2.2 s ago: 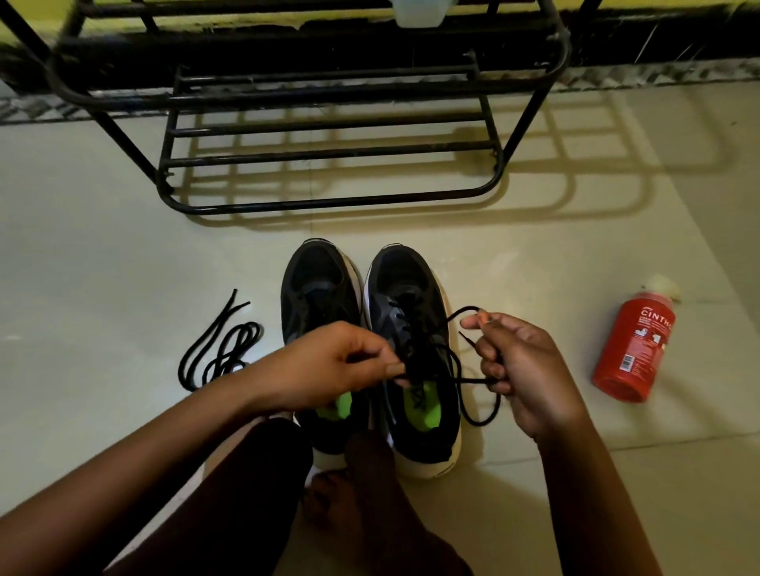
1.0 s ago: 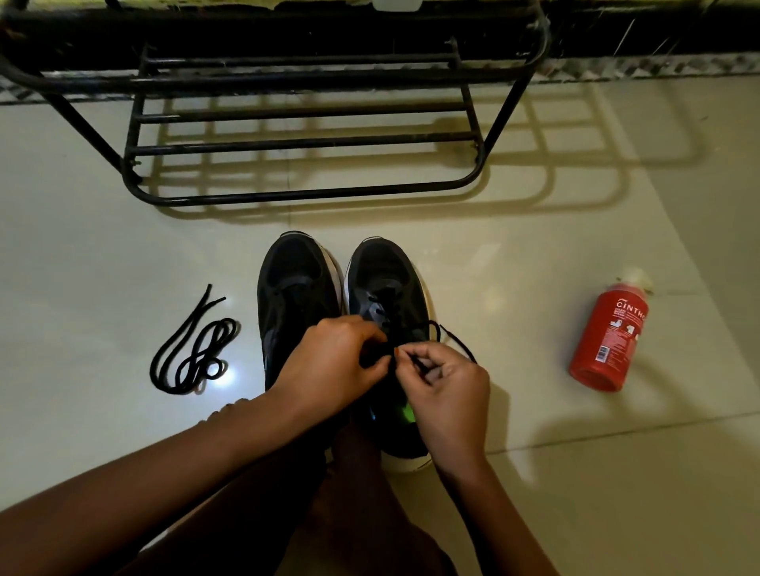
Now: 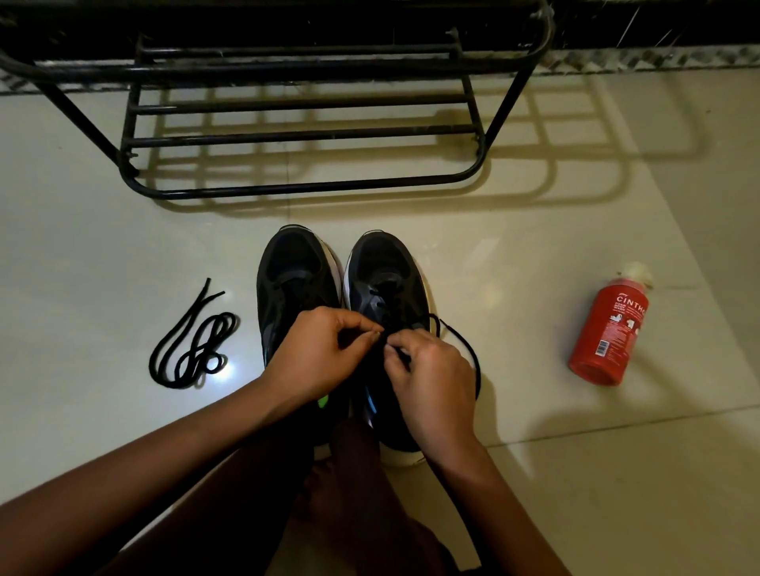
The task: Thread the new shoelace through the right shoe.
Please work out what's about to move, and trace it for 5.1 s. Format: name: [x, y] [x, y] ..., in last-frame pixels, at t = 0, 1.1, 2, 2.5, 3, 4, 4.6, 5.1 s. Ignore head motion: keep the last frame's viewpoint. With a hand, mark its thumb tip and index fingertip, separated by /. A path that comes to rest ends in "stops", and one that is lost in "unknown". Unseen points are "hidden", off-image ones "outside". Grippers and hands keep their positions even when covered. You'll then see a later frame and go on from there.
black shoelace: [410, 329] [408, 331] [397, 325] [392, 320] [395, 319] [425, 274] [454, 268] [420, 287]
left hand: [377, 330]/[389, 325] [374, 326]/[378, 323] [376, 327]/[381, 319] [356, 292]/[363, 303] [336, 290]/[336, 302] outside outside [448, 26]/[442, 19]
right hand: [386, 341]/[381, 341] [390, 342]/[401, 324] [411, 355]/[431, 373] [407, 342]/[436, 335] [445, 323]/[430, 329] [550, 119]/[532, 67] [553, 45]/[548, 19] [442, 121]/[408, 189]

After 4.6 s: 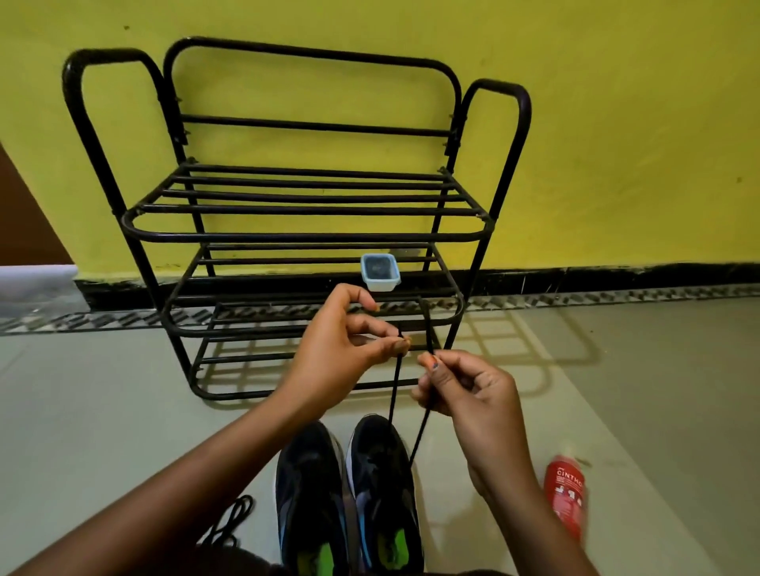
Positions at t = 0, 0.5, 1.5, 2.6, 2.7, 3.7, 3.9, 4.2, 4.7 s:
black shoelace: [401, 428] [391, 440] [385, 453] [385, 486] [385, 487] [395, 495] [396, 499] [400, 501] [394, 492]
left hand: [400, 338]/[382, 308] [396, 343]/[395, 339] [293, 378]/[285, 358] [359, 490]/[378, 474] [355, 483]/[367, 468] [388, 467]/[393, 486] [405, 496]/[416, 515] [415, 518]/[408, 515] [376, 482]/[382, 460]
right hand: [423, 358]/[415, 359] [396, 376]/[385, 399] [489, 426]/[484, 439] [409, 500]/[406, 502] [414, 498]/[407, 500] [414, 489]/[421, 489] [416, 485]/[421, 487] [410, 478]/[421, 486] [431, 489]/[431, 493]

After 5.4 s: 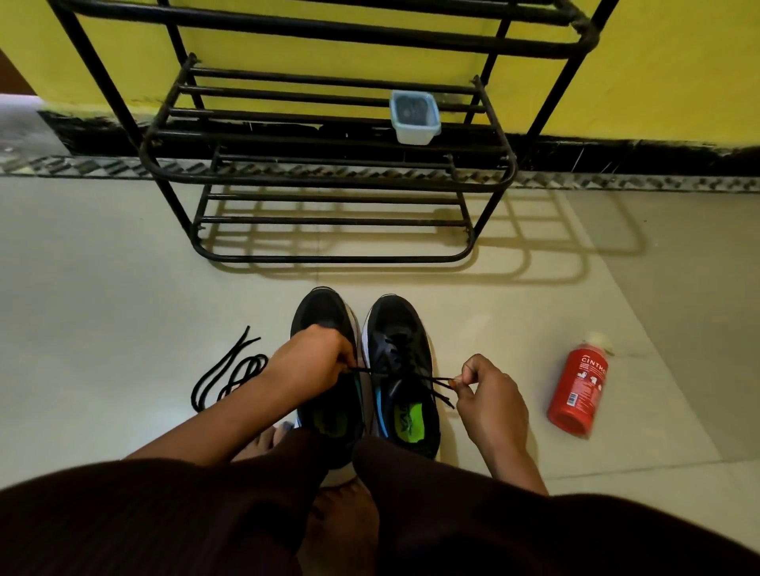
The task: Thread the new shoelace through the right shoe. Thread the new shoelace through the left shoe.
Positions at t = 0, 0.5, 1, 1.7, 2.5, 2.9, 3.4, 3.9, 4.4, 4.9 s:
black shoelace: [404, 375] [384, 362] stops
black shoelace: [229, 374] [229, 374] [233, 364] [264, 282] [296, 281] [302, 313] [295, 296] [280, 299] [337, 301] [352, 304]
left hand: [341, 356]/[358, 357] [271, 319]/[268, 318] [233, 344]/[230, 347] [308, 301]/[322, 292] [334, 305]/[340, 294] [263, 319]/[266, 310] [288, 314]/[295, 302] [314, 315]/[321, 311] [231, 318]/[235, 314] [187, 340]/[190, 334]
right hand: [463, 381]/[465, 386] [441, 376]/[442, 359] [390, 366]/[388, 357] [320, 295]/[315, 284] [374, 276]/[357, 282] [493, 292]/[490, 288] [413, 288]/[396, 293] [343, 301]/[324, 312] [441, 292]/[425, 296] [491, 288]/[477, 287]

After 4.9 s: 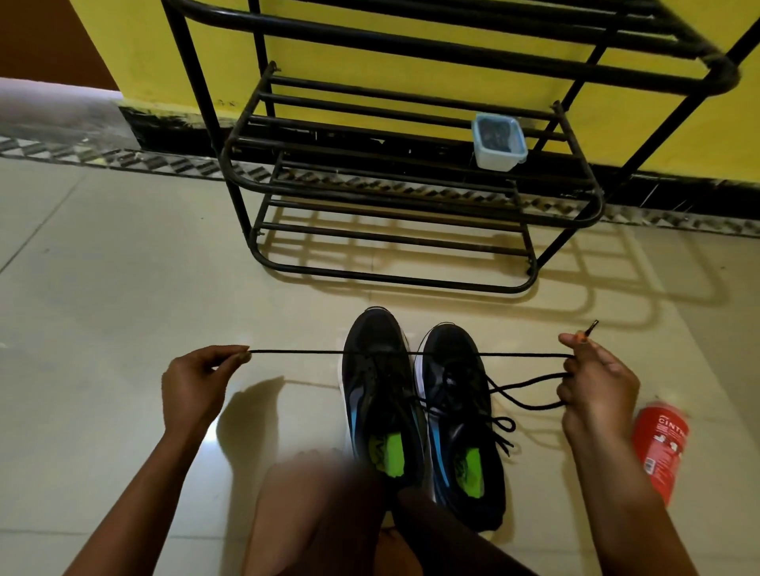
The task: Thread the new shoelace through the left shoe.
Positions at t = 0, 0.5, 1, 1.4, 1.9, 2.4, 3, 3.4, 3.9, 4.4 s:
black shoelace: [457, 354] [367, 248] [371, 299] [344, 315] [337, 321] [336, 319] [338, 326] [338, 326] [339, 325] [403, 346]
left hand: [244, 352]/[247, 346] [208, 299]/[166, 265] [402, 314]/[404, 287] [305, 323]/[301, 309] [383, 344]/[390, 336] [377, 348]/[379, 345] [385, 352]/[386, 348] [386, 354]/[386, 349] [388, 355]/[389, 349] [386, 361]/[374, 341]
right hand: [575, 335]/[561, 333] [392, 239]/[377, 236] [384, 278]/[376, 274] [410, 322]/[417, 314] [384, 350]/[389, 348] [377, 372]/[394, 355] [395, 364]/[399, 357] [407, 358]/[398, 352] [402, 349]/[397, 353] [577, 295]/[574, 289]

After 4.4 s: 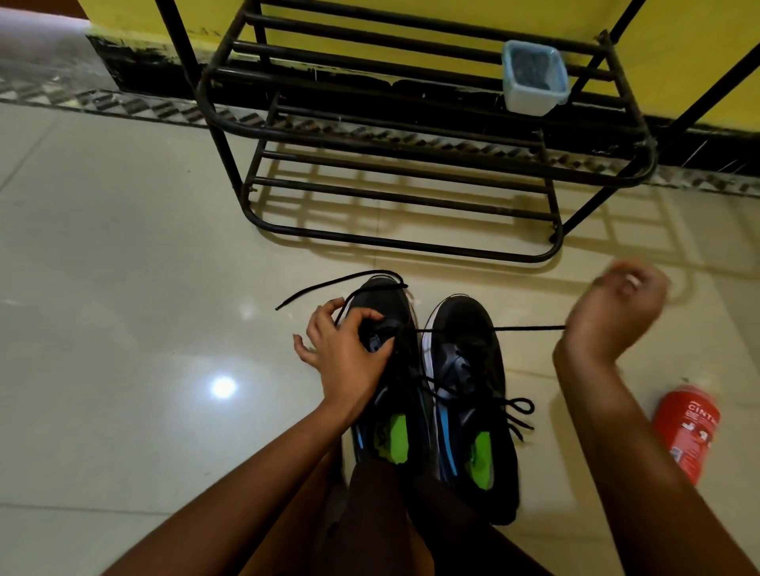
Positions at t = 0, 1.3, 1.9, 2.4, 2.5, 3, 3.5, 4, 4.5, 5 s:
black shoelace: [410, 321] [387, 294] [367, 317] [382, 308] [384, 312] [392, 305] [387, 322] [401, 327] stops
left hand: [390, 336]/[377, 314] [348, 311]/[353, 309] [354, 310]/[352, 316] [294, 288]/[298, 288] [345, 308]/[351, 306] [319, 300]/[320, 301] [387, 311]/[377, 318] [394, 388]/[368, 325] [372, 375]/[370, 322] [364, 371]/[370, 322]
right hand: [618, 268]/[616, 261] [416, 337]/[412, 340] [372, 330]/[372, 290] [440, 310]/[437, 301] [399, 317]/[407, 276] [466, 300]/[459, 303] [382, 328]/[374, 320] [392, 332]/[384, 333] [379, 339]/[374, 331] [381, 338]/[372, 335]

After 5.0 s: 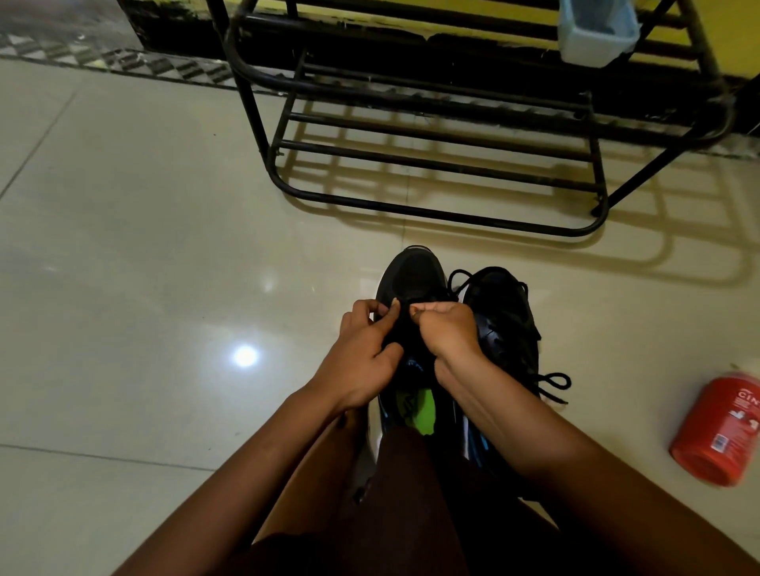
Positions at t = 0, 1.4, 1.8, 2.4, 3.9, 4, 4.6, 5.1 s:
black shoelace: [433, 298] [429, 300] [421, 297] [397, 302] [414, 295] [422, 284] outside hidden
left hand: [395, 342]/[400, 293] [401, 334]/[401, 290] [383, 273]/[389, 277] [351, 398]/[333, 348] [310, 158]/[323, 143] [330, 100]/[343, 76] unknown
right hand: [410, 310]/[402, 306] [413, 304]/[419, 294] [409, 326]/[416, 297] [414, 338]/[415, 335] [501, 236]/[502, 223] [527, 198]/[518, 184] unknown

